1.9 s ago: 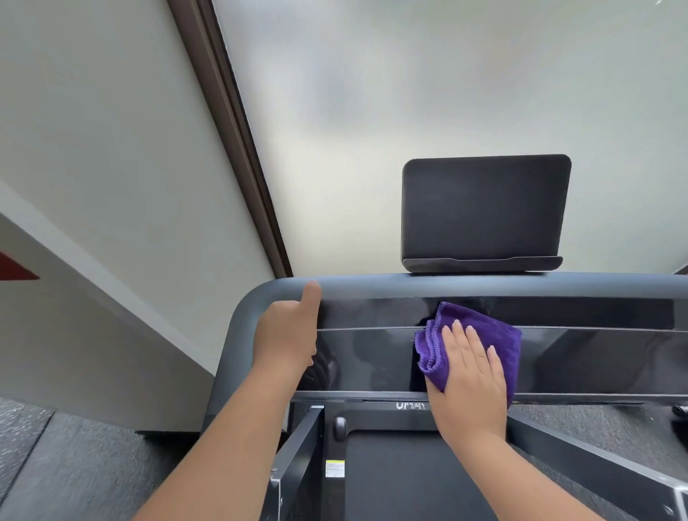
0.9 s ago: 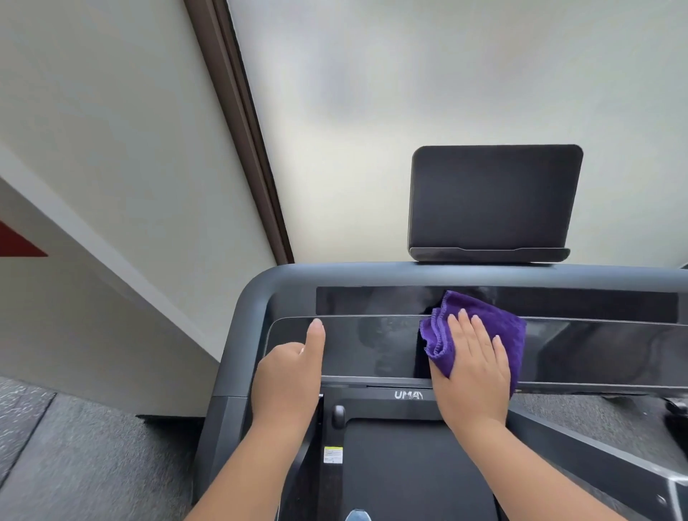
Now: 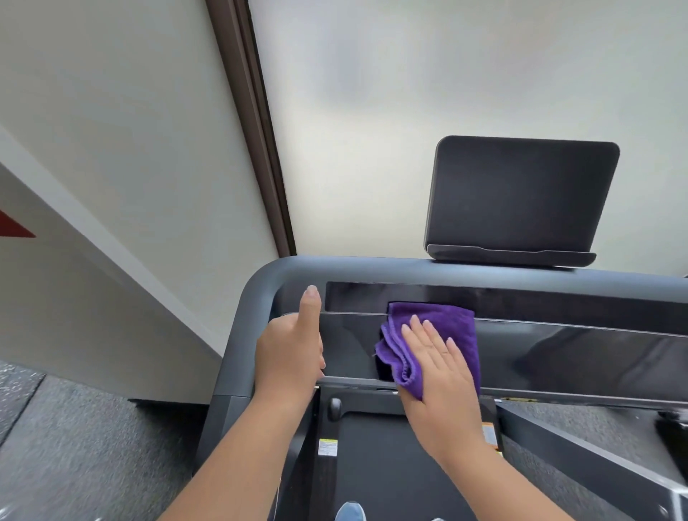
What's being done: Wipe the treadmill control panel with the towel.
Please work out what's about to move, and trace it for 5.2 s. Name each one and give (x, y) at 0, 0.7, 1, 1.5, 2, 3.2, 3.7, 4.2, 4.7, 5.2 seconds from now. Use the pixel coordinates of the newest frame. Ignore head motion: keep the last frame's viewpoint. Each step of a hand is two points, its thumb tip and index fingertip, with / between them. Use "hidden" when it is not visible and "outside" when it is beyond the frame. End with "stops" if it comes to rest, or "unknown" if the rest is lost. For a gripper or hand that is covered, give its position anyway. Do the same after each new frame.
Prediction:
purple towel: (429, 344) (367, 345) (450, 333) (337, 301) (444, 318) (416, 330) (419, 326) (350, 263) (391, 339) (331, 268)
small white and blue spray bottle: hidden (311, 351) (302, 356) (287, 362) hidden hidden hidden hidden (273, 343) (240, 360)
left hand: (307, 290)/(312, 348) (302, 287)/(311, 353) (298, 291)/(302, 351) (283, 295)/(291, 359) (282, 300)/(281, 362) (273, 272)/(276, 324) (244, 266)/(257, 330) (223, 276)/(244, 339) (252, 280)/(273, 340) (217, 293)/(240, 352)
right hand: (398, 375)/(405, 328) (337, 385)/(334, 331) (409, 327)/(436, 296) (297, 333)/(298, 281) (405, 305)/(436, 281) (381, 363)/(384, 315) (389, 353)/(405, 317) (310, 277)/(328, 242) (374, 376)/(376, 327) (291, 270)/(315, 239)

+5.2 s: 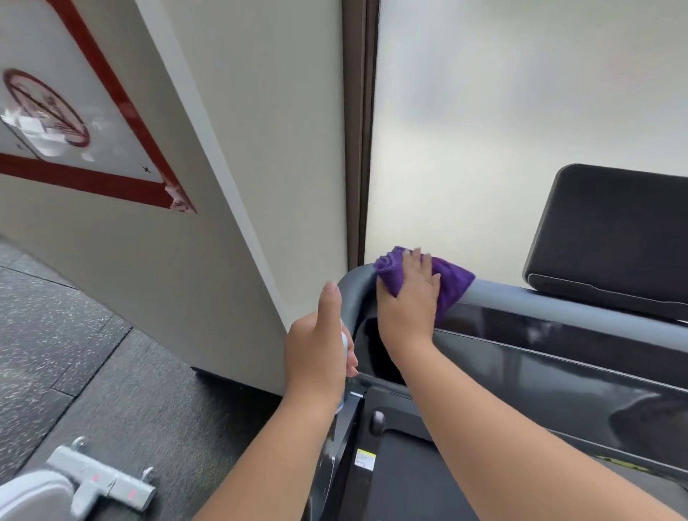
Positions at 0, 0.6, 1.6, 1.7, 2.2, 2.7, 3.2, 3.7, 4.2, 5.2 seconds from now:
purple towel: (425, 280) (491, 354) (472, 343) (496, 329) (360, 309) (436, 341) (434, 342) (436, 339) (409, 258) (329, 301)
small white and blue spray bottle: (343, 352) (355, 351) (340, 357) (341, 359) (333, 400) (370, 436) (365, 410) (338, 426) (309, 443) (303, 456)
left hand: (331, 286)/(343, 345) (342, 285)/(355, 346) (323, 293)/(341, 350) (322, 295)/(340, 351) (292, 316)/(329, 375) (326, 313)/(355, 370) (323, 302)/(349, 344) (304, 324)/(333, 373) (262, 344)/(301, 401) (258, 361)/(299, 421)
right hand: (386, 276)/(412, 250) (466, 379)/(488, 338) (461, 385)/(457, 332) (481, 335)/(489, 316) (359, 349)/(334, 304) (454, 388)/(416, 345) (443, 402)/(413, 347) (432, 383)/(413, 340) (383, 256)/(378, 254) (311, 337)/(303, 311)

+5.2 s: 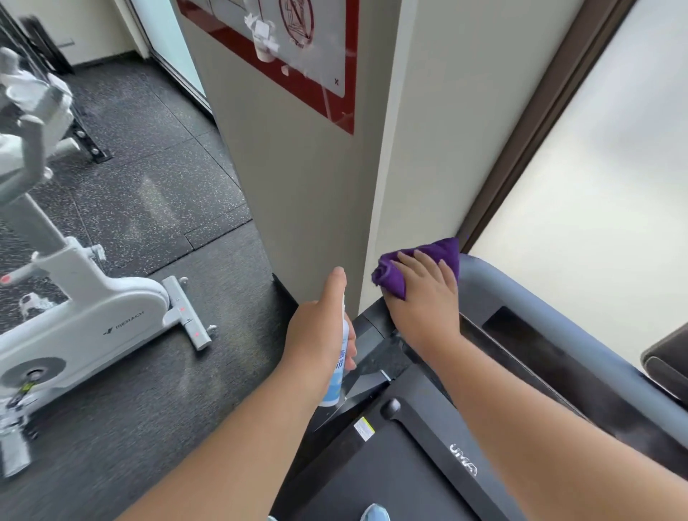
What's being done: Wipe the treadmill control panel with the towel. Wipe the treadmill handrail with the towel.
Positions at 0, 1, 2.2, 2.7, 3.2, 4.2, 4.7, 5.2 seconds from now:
purple towel: (417, 266) (353, 327) (370, 315) (444, 262) (443, 263) (400, 284) (368, 306) (328, 349)
small white and blue spray bottle: (338, 361) (304, 396) (321, 419) (264, 510) hidden hidden hidden hidden
left hand: (341, 273)/(348, 335) (300, 297)/(315, 359) (317, 320)/(329, 385) (275, 375)/(278, 442) (226, 386)/(236, 456) (235, 374)/(248, 448) (229, 376)/(242, 451) (253, 372)/(263, 445)
right hand: (386, 286)/(390, 263) (347, 368)/(340, 328) (367, 350)/(357, 312) (423, 277)/(426, 255) (421, 278)/(426, 255) (374, 305)/(380, 294) (354, 330)/(355, 314) (317, 383)/(312, 354)

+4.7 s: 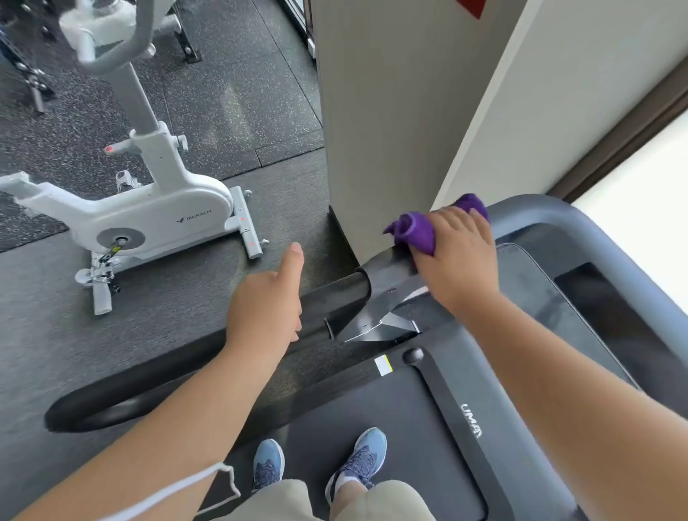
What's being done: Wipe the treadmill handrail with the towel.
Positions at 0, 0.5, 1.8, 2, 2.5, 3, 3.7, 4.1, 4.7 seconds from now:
purple towel: (437, 224) (386, 255) (305, 257) (397, 262) (391, 300) (362, 312) (214, 342) (324, 283) (238, 324)
left hand: (295, 244)/(295, 311) (317, 246)/(312, 313) (239, 300)/(217, 368) (220, 315)/(199, 369) (139, 326)/(129, 380) (51, 354)/(42, 409) (22, 338)/(32, 405) (39, 322)/(30, 404) (18, 318)/(29, 393)
right hand: (417, 243)/(420, 231) (370, 281)/(369, 257) (311, 247)/(313, 272) (411, 221)/(410, 220) (411, 265)/(408, 265) (378, 288)/(377, 282) (156, 368)/(182, 339) (288, 296)/(305, 294) (206, 352)/(222, 325)

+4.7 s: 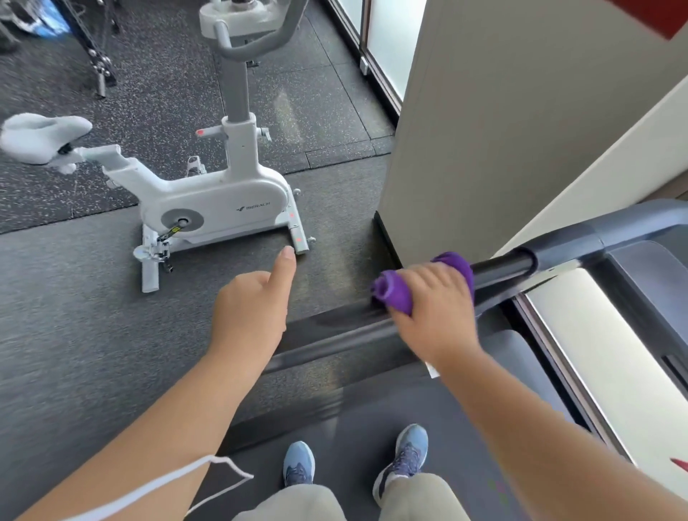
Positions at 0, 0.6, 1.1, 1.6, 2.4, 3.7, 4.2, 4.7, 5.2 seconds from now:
purple towel: (423, 283) (385, 297) (367, 306) (477, 260) (359, 286) (257, 332) (260, 339) (251, 345) (319, 404)
small white and blue spray bottle: hidden hidden hidden hidden hidden hidden hidden (113, 409) (221, 395)
left hand: (285, 243)/(277, 313) (299, 264)/(296, 331) (213, 288)/(206, 360) (228, 285)/(212, 357) (212, 318)/(198, 381) (117, 335)/(110, 411) (135, 340)/(134, 411) (116, 339)/(115, 409) (236, 327)/(218, 398)
right hand: (394, 304)/(398, 284) (354, 319)/(355, 300) (328, 310)/(340, 317) (447, 262)/(458, 278) (357, 275)/(355, 305) (219, 360)/(237, 346) (217, 359)/(228, 347) (235, 398)/(245, 372) (282, 411)/(281, 417)

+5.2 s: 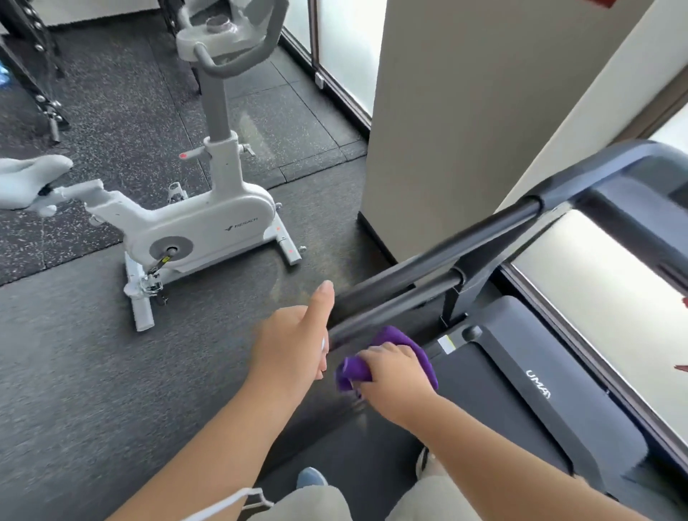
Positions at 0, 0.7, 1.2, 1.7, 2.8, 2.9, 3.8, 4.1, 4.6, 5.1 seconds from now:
purple towel: (387, 362) (521, 317) (524, 331) (509, 320) (412, 292) (442, 275) (377, 309) (427, 286) (323, 335) (400, 272)
small white and blue spray bottle: (324, 347) hidden hidden hidden hidden (380, 342) (350, 381) (355, 371) (307, 389) (288, 379)
left hand: (325, 284)/(320, 352) (448, 260)/(447, 303) (449, 261)/(437, 301) (423, 260)/(420, 306) unknown
right hand: (355, 375)/(353, 383) (541, 297)/(524, 297) (542, 312)/(525, 312) (518, 298)/(509, 294) (399, 316)/(393, 293) (420, 290)/(423, 281) (365, 328)/(361, 312) (395, 289)/(403, 300) (319, 332)/(311, 336) (422, 277)/(406, 263)

